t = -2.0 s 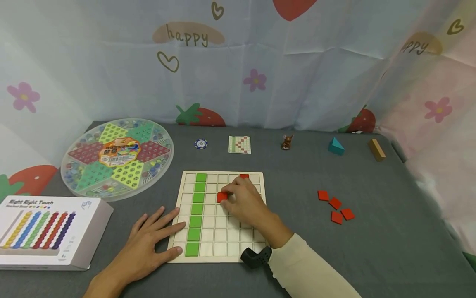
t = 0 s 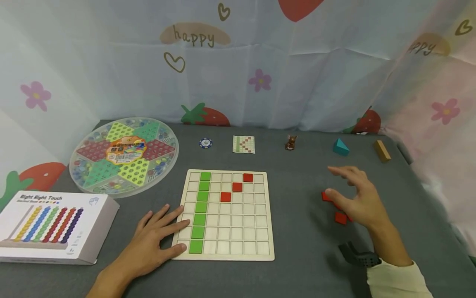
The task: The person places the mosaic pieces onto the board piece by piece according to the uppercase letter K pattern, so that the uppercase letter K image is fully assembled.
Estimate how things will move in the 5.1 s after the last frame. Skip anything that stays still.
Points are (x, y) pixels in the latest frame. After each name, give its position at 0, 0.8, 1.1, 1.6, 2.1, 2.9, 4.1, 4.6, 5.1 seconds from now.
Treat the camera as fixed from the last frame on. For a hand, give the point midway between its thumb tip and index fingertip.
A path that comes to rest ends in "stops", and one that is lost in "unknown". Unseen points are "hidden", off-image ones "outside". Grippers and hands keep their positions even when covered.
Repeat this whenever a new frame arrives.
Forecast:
red square tile: (326, 196) (326, 196) (326, 190) (327, 182) (308, 181) (243, 186) (214, 207) stops
right hand: (319, 178) (317, 192) (318, 187) (320, 181) (301, 182) (239, 184) (213, 203) (215, 199) (252, 184)

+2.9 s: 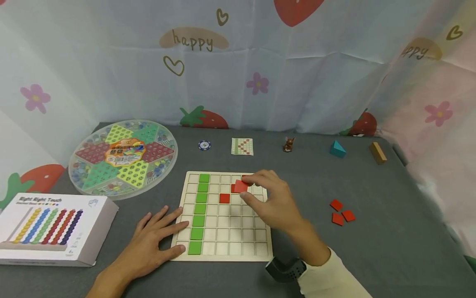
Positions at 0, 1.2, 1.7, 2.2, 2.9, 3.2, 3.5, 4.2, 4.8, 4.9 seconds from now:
red square tile: (241, 187) (212, 209) stops
red square tile: (336, 204) (336, 204) (336, 204) (336, 204) (336, 204) (336, 204) (336, 204) (337, 201) (335, 188) (331, 190)
right hand: (237, 185) (212, 204) (214, 201) (250, 185) (323, 178) (328, 184) (326, 191) (327, 198) (325, 188) (321, 188)

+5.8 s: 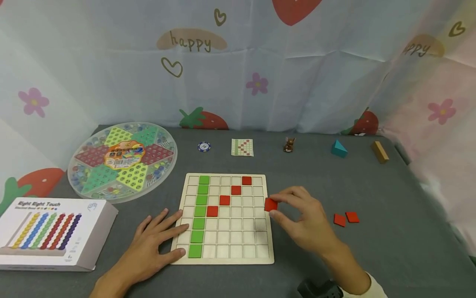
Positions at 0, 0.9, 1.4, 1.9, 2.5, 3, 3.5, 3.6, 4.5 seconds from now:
red square tile: (271, 204) (227, 218) (224, 223) stops
red square tile: (339, 220) (339, 220) (339, 220) (339, 220) (339, 220) (339, 220) (339, 220) (339, 220) (341, 209)
right hand: (265, 202) (225, 214) (221, 218) (221, 219) (260, 194) (318, 193) (329, 202) (328, 205) (329, 206)

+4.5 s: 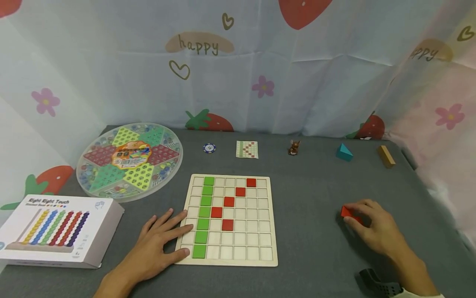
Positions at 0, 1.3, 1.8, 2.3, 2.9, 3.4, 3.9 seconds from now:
red square tile: (346, 213) (294, 220) (264, 228) (246, 235) (240, 239) stops
right hand: (334, 209) (286, 216) (256, 224) (241, 231) (236, 234) (238, 233) (251, 225)

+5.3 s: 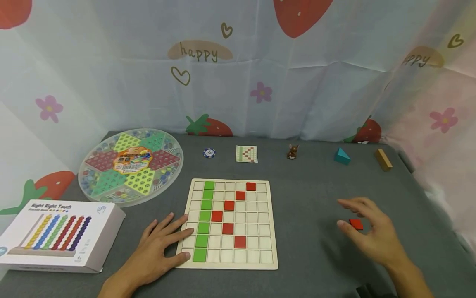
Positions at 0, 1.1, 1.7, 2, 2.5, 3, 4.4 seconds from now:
red square tile: (356, 224) (356, 224) (354, 220) (354, 216) (342, 214) (314, 221) hidden
right hand: (328, 207) (342, 212) (342, 215) (342, 211) (330, 210) (304, 216) unknown

